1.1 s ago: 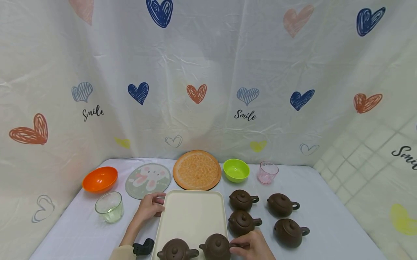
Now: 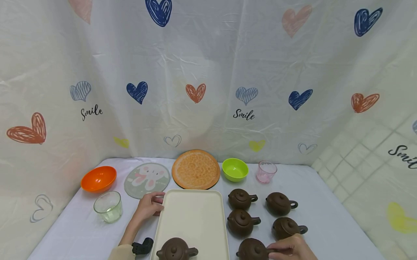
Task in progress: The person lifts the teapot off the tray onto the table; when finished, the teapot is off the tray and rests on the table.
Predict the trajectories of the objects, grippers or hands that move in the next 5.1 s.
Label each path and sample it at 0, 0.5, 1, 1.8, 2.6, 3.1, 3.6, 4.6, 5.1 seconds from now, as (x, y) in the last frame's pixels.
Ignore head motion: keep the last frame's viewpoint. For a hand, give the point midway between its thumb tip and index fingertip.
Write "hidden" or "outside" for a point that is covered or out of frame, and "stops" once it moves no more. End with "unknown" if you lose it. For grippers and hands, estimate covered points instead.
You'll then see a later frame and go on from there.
brown clay teapot: (252, 251) (274, 253) (288, 255) (295, 255) (294, 255) (294, 254) stops
right hand: (274, 253) (295, 259) outside outside outside unknown

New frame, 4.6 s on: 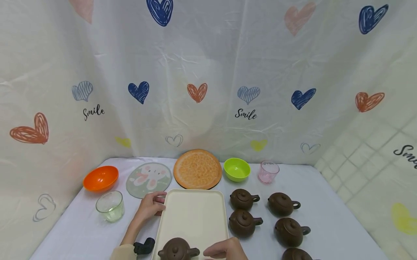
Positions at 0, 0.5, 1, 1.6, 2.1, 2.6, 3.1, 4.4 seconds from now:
brown clay teapot: (177, 250) (177, 250) (177, 249) (177, 249) (178, 249) (191, 246) (220, 246) (245, 250)
right hand: (210, 259) (200, 257) (197, 248) (194, 253) (195, 254) (210, 247) (240, 246) (267, 255)

